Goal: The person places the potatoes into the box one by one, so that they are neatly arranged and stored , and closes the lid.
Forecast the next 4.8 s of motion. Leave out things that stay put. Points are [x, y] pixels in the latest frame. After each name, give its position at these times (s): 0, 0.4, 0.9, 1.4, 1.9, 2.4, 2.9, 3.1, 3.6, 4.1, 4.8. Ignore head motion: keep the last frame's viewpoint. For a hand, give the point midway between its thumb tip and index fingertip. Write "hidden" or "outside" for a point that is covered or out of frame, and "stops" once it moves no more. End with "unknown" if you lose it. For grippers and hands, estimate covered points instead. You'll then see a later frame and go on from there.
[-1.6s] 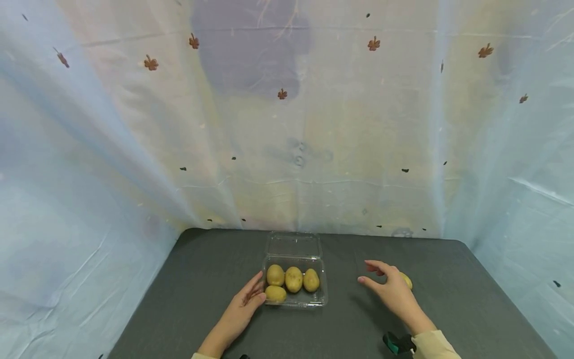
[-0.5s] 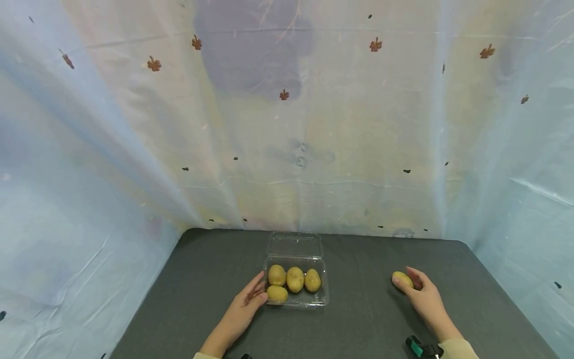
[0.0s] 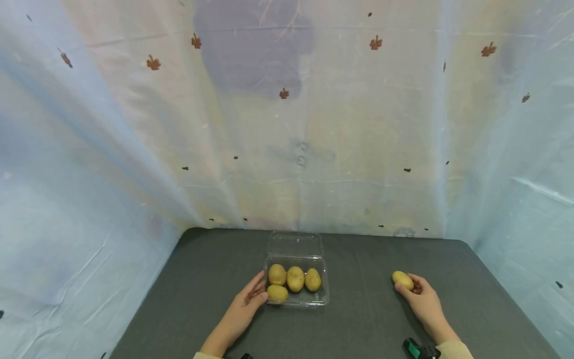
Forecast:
yellow potato: [403, 280] [402, 280] [399, 281] [398, 284] [387, 280] [364, 274] [343, 273] [332, 275] [312, 284] [302, 287] [301, 292]
right hand: [401, 280] [401, 280] [398, 282] [396, 284] [382, 281] [360, 275] [339, 275] [329, 278] [309, 287] [298, 288] [295, 292]

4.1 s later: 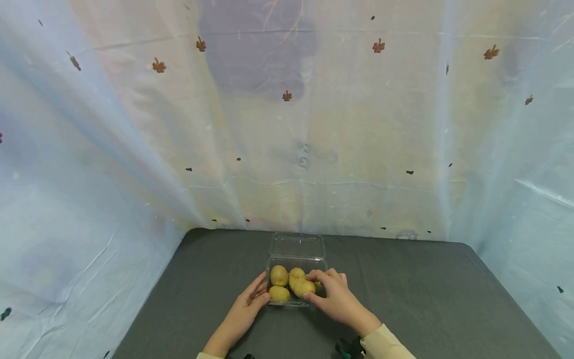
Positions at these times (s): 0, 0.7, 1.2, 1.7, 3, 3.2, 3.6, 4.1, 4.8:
left hand: [263, 285] [263, 285] [263, 284] [263, 285] [264, 284] [263, 284] [263, 284] [263, 284] [262, 270]
right hand: [299, 289] [297, 293] [298, 295] [299, 300] [324, 276] [327, 272] [327, 266] [321, 262] [321, 261]

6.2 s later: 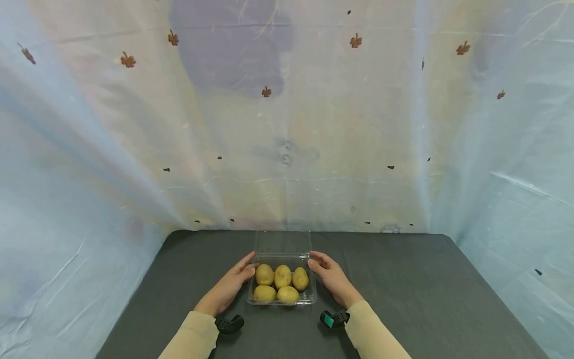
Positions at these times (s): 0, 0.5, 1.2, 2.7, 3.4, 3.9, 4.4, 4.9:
right hand: [307, 258] [307, 258] [305, 259] [308, 254] [310, 264] [310, 273] [309, 279] [309, 286]

